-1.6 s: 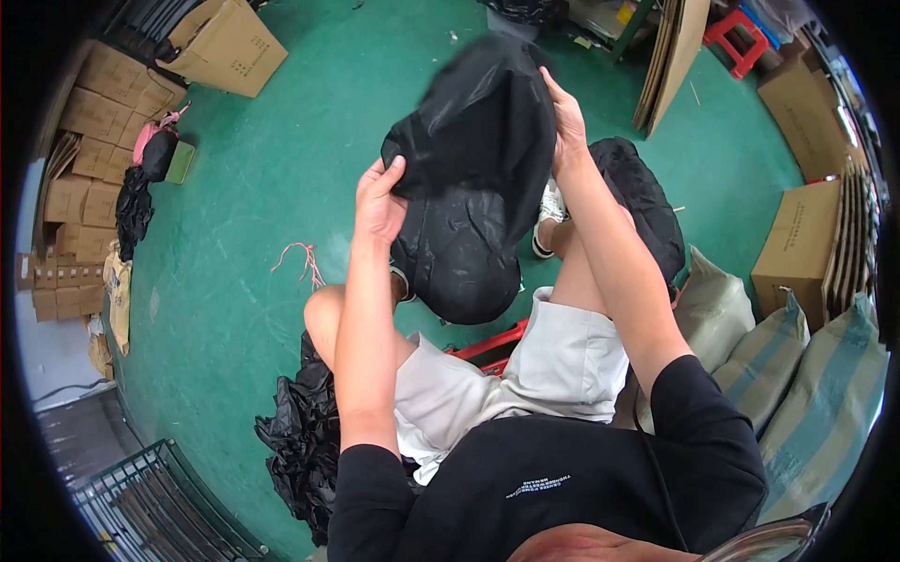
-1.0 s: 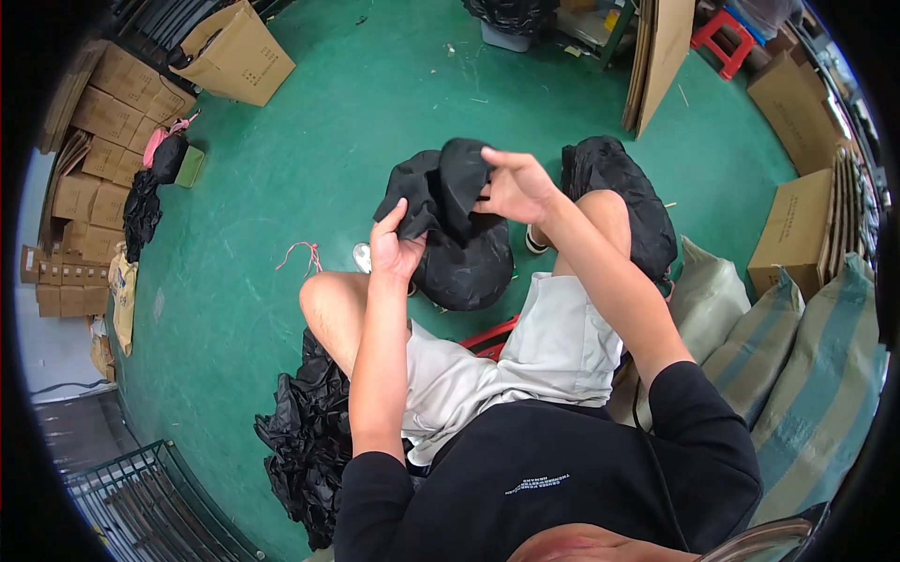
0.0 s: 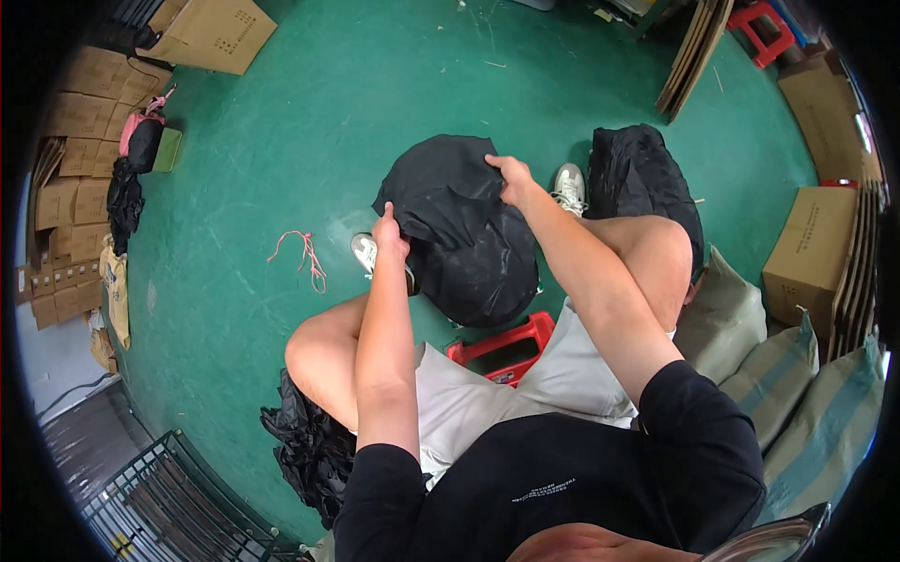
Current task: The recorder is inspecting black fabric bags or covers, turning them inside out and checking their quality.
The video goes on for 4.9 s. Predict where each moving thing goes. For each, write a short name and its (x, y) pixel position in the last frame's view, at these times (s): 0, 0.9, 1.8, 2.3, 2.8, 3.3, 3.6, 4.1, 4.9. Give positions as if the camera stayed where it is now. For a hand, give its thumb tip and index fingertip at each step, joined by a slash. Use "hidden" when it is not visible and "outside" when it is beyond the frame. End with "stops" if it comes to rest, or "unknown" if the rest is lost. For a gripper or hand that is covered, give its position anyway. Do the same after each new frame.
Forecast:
black fabric cover: (442, 190) (451, 204) (463, 225) (471, 252) stops
black fabric cover: hidden hidden hidden hidden (466, 443) (476, 434) (482, 432) (445, 431) (381, 183)
left hand: (391, 200)/(401, 203) (434, 257)/(423, 259) (460, 291)/(459, 301) (483, 323)/(475, 324) (394, 419)/(399, 423) (456, 417)/(449, 420) (473, 417)/(464, 417) (427, 430)/(425, 427) (460, 245)/(447, 246)
right hand: (489, 154)/(484, 161) (509, 214)/(510, 215) (524, 252)/(531, 254) (638, 155)/(657, 161) (656, 183)/(663, 194) (664, 165)/(671, 186) (667, 175)/(673, 199) (657, 171)/(666, 195) (486, 120)/(446, 164)

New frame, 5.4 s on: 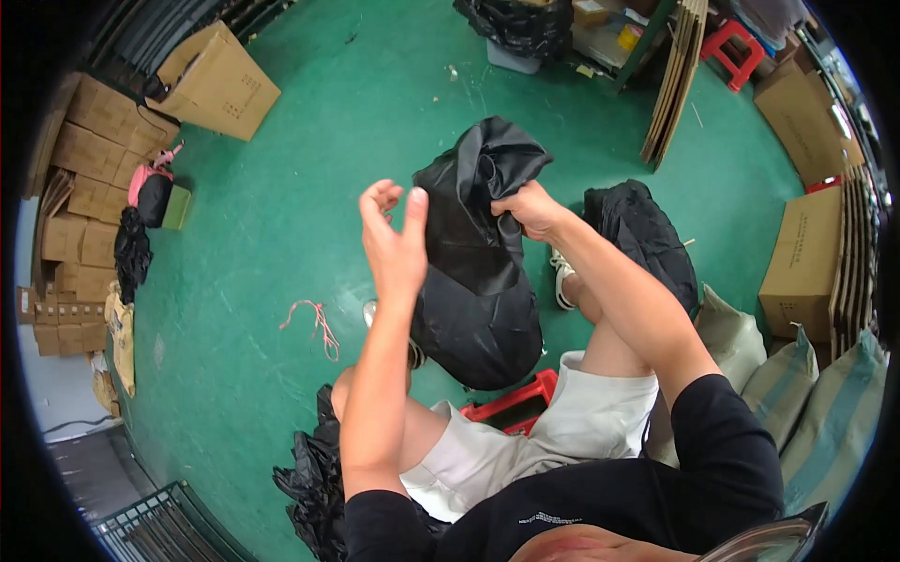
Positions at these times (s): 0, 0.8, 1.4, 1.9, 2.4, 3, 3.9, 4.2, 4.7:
black fabric cover: (478, 197) (409, 208) (462, 240) (479, 244) (465, 205) (422, 213) (493, 192) (487, 266) (454, 224)
left hand: (423, 195)/(409, 196) (361, 220)/(346, 207) (473, 254)/(455, 195) (472, 275)/(467, 257) (479, 236)/(453, 231) (362, 214)/(354, 230) (473, 240)/(453, 237) (458, 235)/(466, 234) (352, 207)/(391, 186)
right hand: (490, 212)/(481, 189) (486, 188)/(467, 168) (485, 208)/(506, 188) (492, 203)/(506, 185) (497, 171)/(508, 167) (481, 194)/(497, 179) (516, 149)/(495, 155) (499, 188)/(481, 204) (540, 165)/(482, 143)

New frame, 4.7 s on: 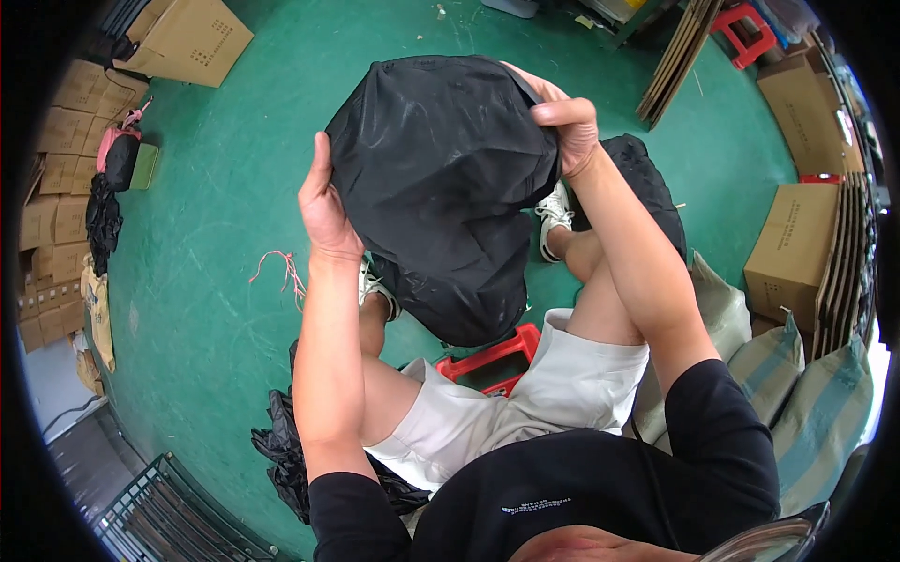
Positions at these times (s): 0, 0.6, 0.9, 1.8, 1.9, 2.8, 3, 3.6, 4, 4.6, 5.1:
black fabric cover: (439, 157) (457, 154) (472, 172) (498, 176) (501, 162) (424, 145) (419, 130) (431, 121) (434, 138) (401, 136) (440, 132)
left hand: (316, 142)/(363, 117) (337, 142)/(394, 122) (375, 142)/(423, 127) (410, 169)/(414, 167) (407, 163)/(411, 164) (297, 146)/(319, 123) (295, 147)/(317, 120) (321, 149)/(368, 119) (356, 155)/(370, 118) (315, 141)/(332, 119) (372, 154)/(378, 130)
right hand: (547, 99)/(477, 71) (520, 65)/(496, 78) (499, 84)/(487, 101) (519, 80)/(503, 100) (536, 63)/(519, 81) (498, 108)/(475, 97) (519, 77)/(484, 83) (531, 61)/(502, 59) (549, 49)/(499, 51) (497, 69)/(480, 69) (515, 57)/(493, 65)

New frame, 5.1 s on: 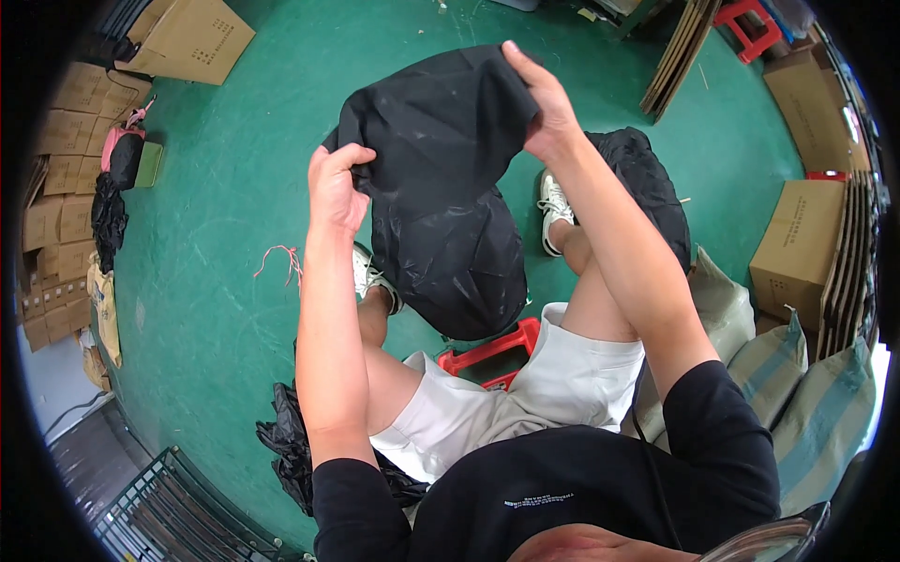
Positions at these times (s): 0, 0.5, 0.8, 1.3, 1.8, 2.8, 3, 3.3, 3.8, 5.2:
black fabric cover: (433, 126) (411, 121) (376, 72) (419, 184) (439, 221) (449, 248) (451, 246) (453, 243) (445, 255) (459, 248)
left hand: (367, 150)/(373, 126) (341, 115)/(350, 108) (281, 71)/(292, 57) (361, 165)/(365, 167) (414, 269)/(422, 273) (469, 286)/(465, 300) (471, 292)/(469, 305) (463, 299)/(469, 307) (457, 307)/(463, 318) (450, 265)/(401, 260)
right hand: (508, 50)/(485, 59) (463, 68)/(452, 76) (447, 8)/(424, 6) (453, 131)/(450, 136) (489, 224)/(496, 226) (516, 252)/(515, 264) (521, 254)/(518, 266) (521, 252)/(521, 261) (477, 272)/(480, 260) (495, 277)/(509, 275)

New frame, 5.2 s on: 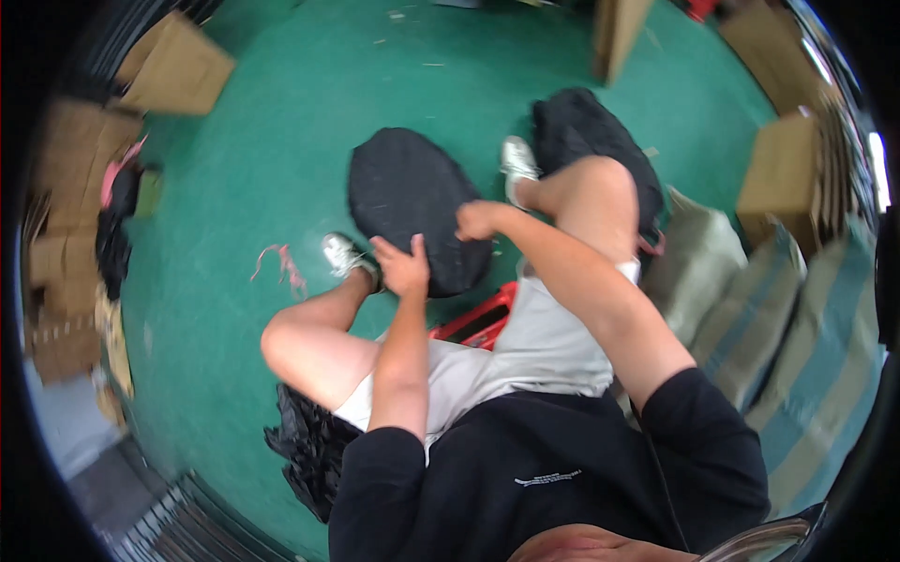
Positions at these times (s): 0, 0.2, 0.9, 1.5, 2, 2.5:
left hand: (417, 238)/(372, 241) (400, 246)/(365, 255) (399, 252)/(376, 270) (410, 252)/(381, 262) (400, 257)/(374, 268) (409, 249)/(385, 255)
right hand: (457, 239)/(472, 236) (541, 127)/(529, 123) (631, 246)/(628, 245) (598, 364)/(604, 361) (585, 358)/(574, 347) (584, 358)/(563, 337)

